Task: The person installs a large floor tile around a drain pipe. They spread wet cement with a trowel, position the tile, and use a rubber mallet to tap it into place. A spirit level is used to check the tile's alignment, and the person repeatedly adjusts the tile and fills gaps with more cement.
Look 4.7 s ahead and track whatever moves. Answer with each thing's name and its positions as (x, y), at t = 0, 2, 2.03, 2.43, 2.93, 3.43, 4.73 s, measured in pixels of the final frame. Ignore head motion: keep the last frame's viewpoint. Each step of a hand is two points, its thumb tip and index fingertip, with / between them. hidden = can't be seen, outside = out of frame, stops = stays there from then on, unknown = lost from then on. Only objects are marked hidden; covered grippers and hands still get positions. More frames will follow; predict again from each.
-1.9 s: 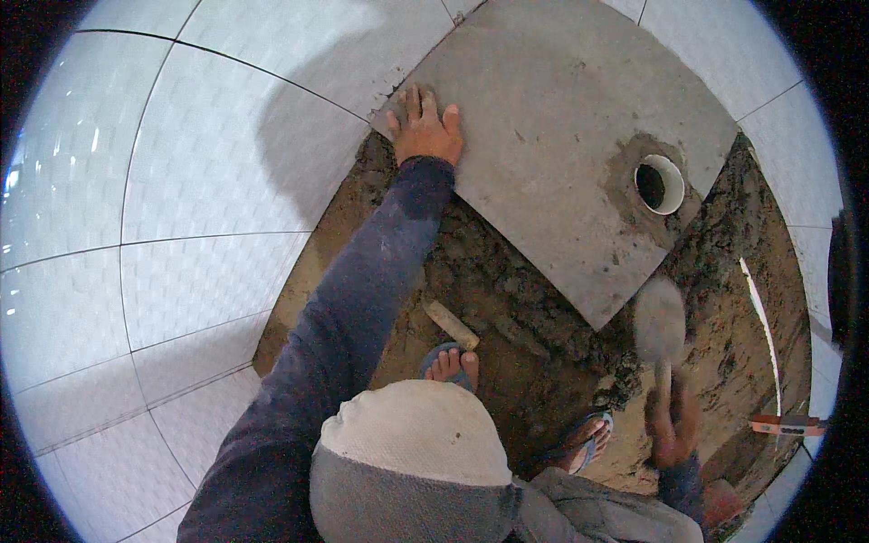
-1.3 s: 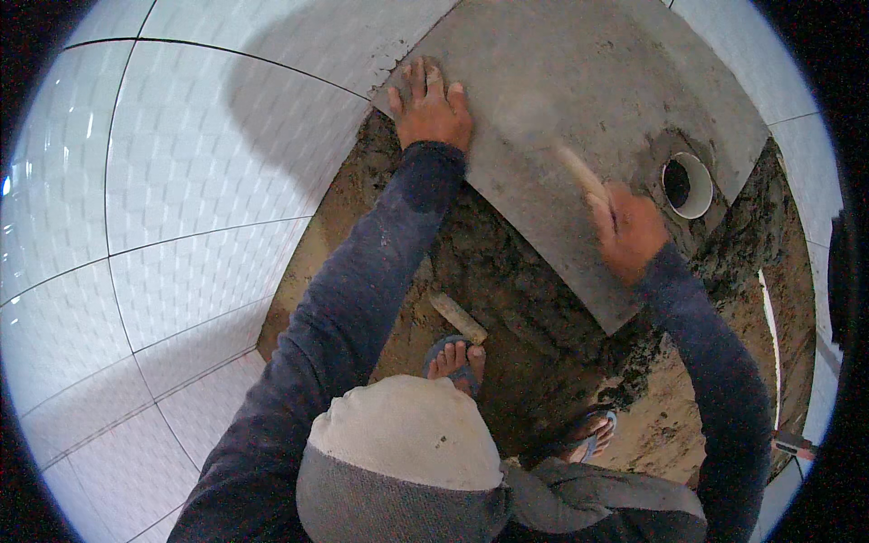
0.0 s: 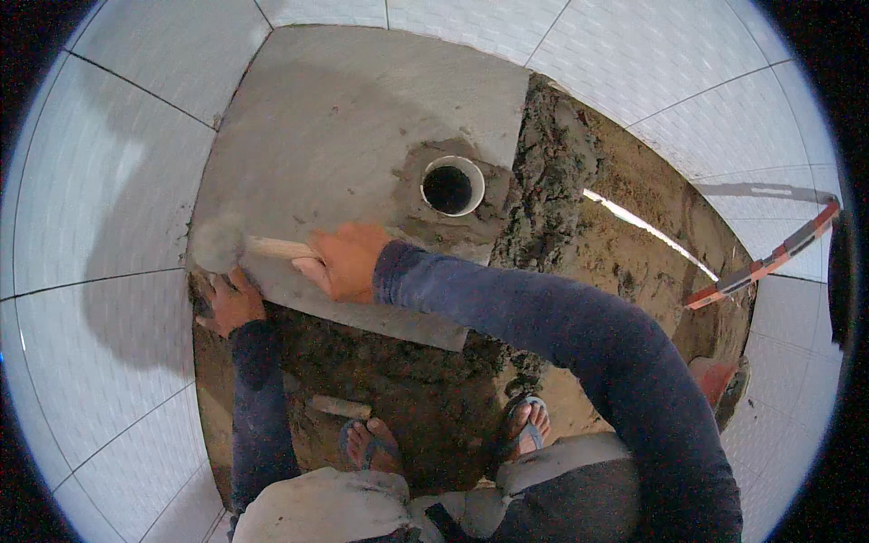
rubber mallet with wooden handle: (255, 246) (732, 222) (731, 214) (722, 192) (683, 173) (682, 175) (718, 193)
left hand: (236, 270)/(212, 271) (321, 206)/(290, 180) (321, 205)/(290, 179) (319, 210)/(291, 180) (317, 213)/(287, 182) (321, 207)/(290, 177) (316, 203)/(285, 176)
right hand: (302, 267)/(323, 258) (737, 238)/(745, 216) (736, 223)/(742, 203) (713, 175)/(710, 164) (700, 163)/(700, 159) (688, 162)/(701, 153) (703, 166)/(707, 167)

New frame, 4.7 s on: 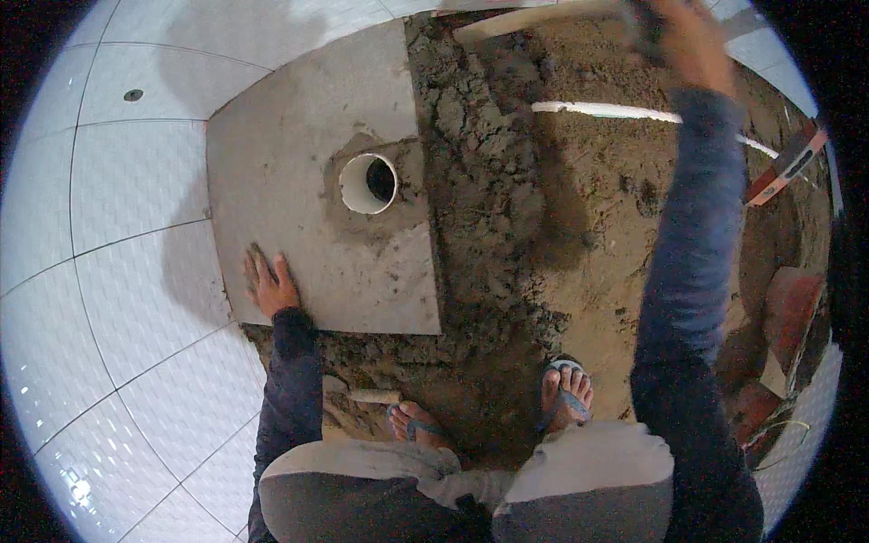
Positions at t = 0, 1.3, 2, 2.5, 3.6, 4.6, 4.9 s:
rubber mallet with wooden handle: (584, 12) (727, 264) (645, 382) stops
pointed trowel with wooden handle: (353, 394) (353, 394) (353, 394) (345, 389) (513, 118) (450, 143) (429, 91)
left hand: (280, 257)/(253, 248) (275, 254)/(255, 244) (299, 299)/(285, 285) (362, 394)/(360, 378) (307, 267)/(281, 253) stops
right hand: outside (704, 266)/(705, 224) (715, 366)/(717, 358) (436, 399)/(431, 389) (516, 121)/(515, 135) (467, 127)/(479, 150) (438, 88)/(453, 105)

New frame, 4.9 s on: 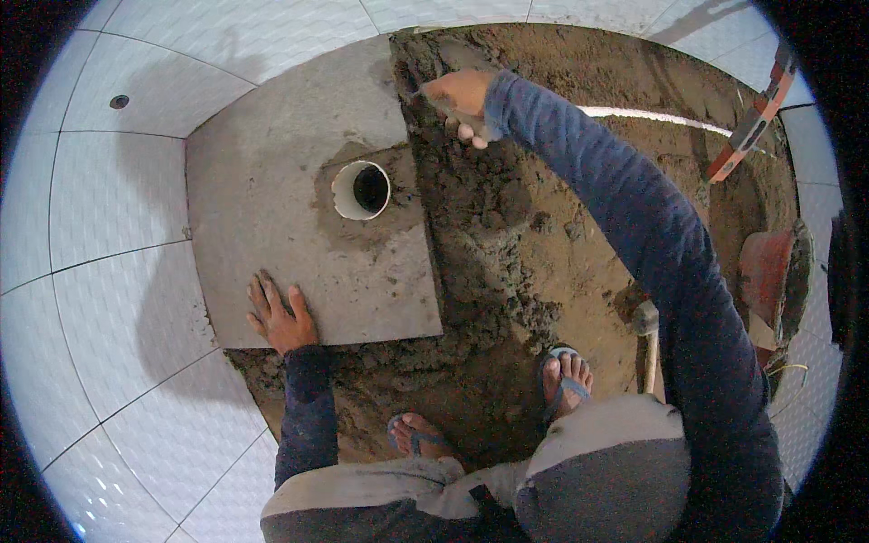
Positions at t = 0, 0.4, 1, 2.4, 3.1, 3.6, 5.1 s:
pointed trowel with wooden handle: (424, 98) (427, 76) (427, 80) (446, 70) (452, 154) (466, 212) (516, 361)
left hand: (292, 290)/(262, 275) (293, 291)/(263, 276) (293, 291)/(262, 277) (294, 292)/(264, 277) (294, 289)/(263, 274) (294, 285)/(265, 272) (307, 277)/(281, 260)
right hand: (428, 97)/(441, 113) (429, 74)/(438, 87) (436, 78)/(439, 94) (451, 65)/(462, 79) (459, 151)/(474, 171) (493, 227)/(491, 224) (541, 376)/(536, 345)

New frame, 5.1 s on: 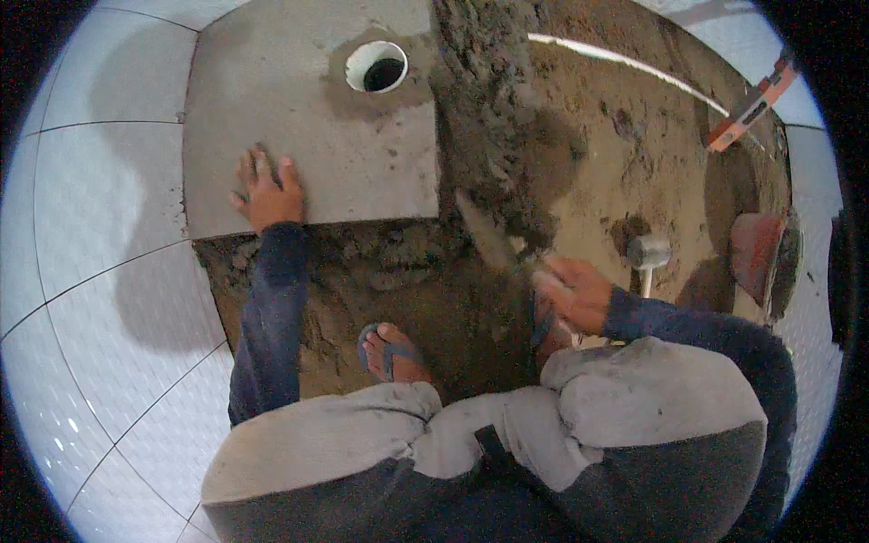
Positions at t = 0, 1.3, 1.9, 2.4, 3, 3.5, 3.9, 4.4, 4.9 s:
pointed trowel with wooden handle: (513, 263) (474, 107) (473, 116) (507, 277) (512, 223) (567, 225) (612, 301) (605, 269) (605, 269)
orange and grey spirit level: (758, 106) (758, 106) (758, 106) (758, 106) (758, 106) (758, 106) (758, 106) (776, 106) (792, 134)
left hand: (299, 160)/(274, 143) (335, 159)/(306, 135) (330, 159)/(305, 136) (332, 157)/(304, 134) (339, 151)/(309, 128) (404, 239)/(391, 204) (263, 252)/(279, 229) (225, 455)/(292, 431) (264, 200)/(249, 179)
right hand: (538, 285)/(533, 254) (490, 99)/(488, 123) (483, 103)/(481, 134) (528, 304)/(526, 293) (537, 259)/(534, 231) (582, 263)/(583, 237) (605, 317)/(616, 301) (748, 121)/(766, 126) (799, 140)/(792, 121)

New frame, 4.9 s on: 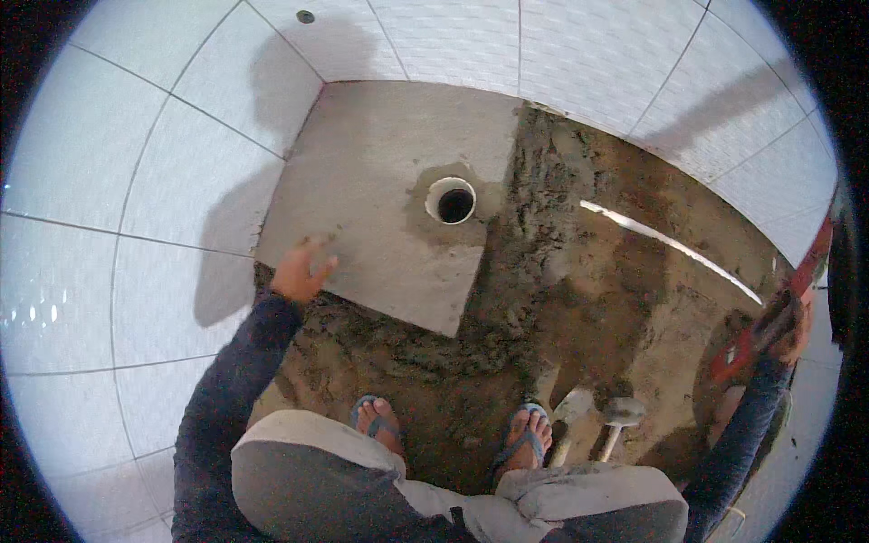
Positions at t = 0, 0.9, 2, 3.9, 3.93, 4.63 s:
orange and grey spirit level: (787, 301) (368, 99) (399, 109) (294, 160) (296, 163) (294, 188)
left hand: (332, 259)/(326, 235) (353, 168)/(338, 152) unknown
right hand: (797, 305)/(797, 285) (444, 107)/(447, 95) (391, 299)/(379, 284) (473, 360)/(463, 359) (473, 363)/(464, 362) (474, 396)/(464, 383)

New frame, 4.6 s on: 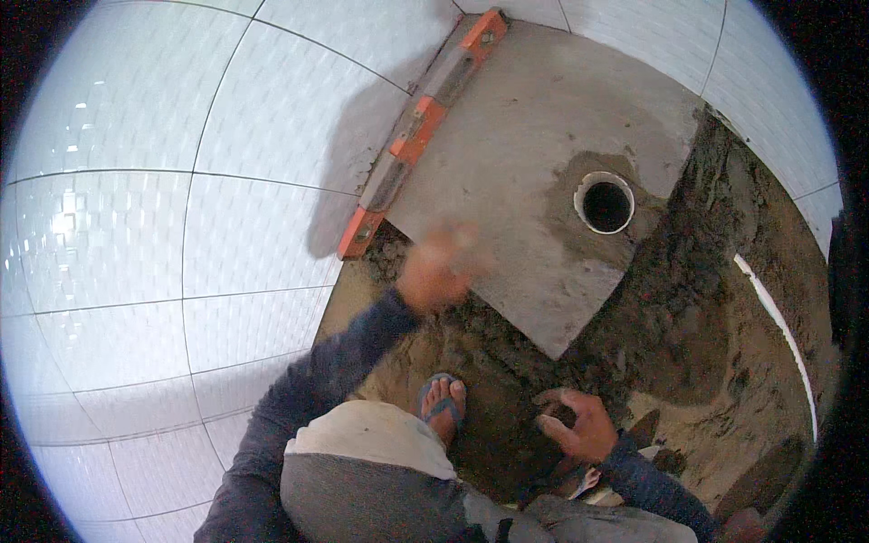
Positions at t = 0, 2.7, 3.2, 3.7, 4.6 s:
left hand: (482, 263)/(479, 233) (440, 394)/(444, 398) (426, 144)/(406, 125) (417, 180)/(399, 158) (495, 468)/(523, 430)

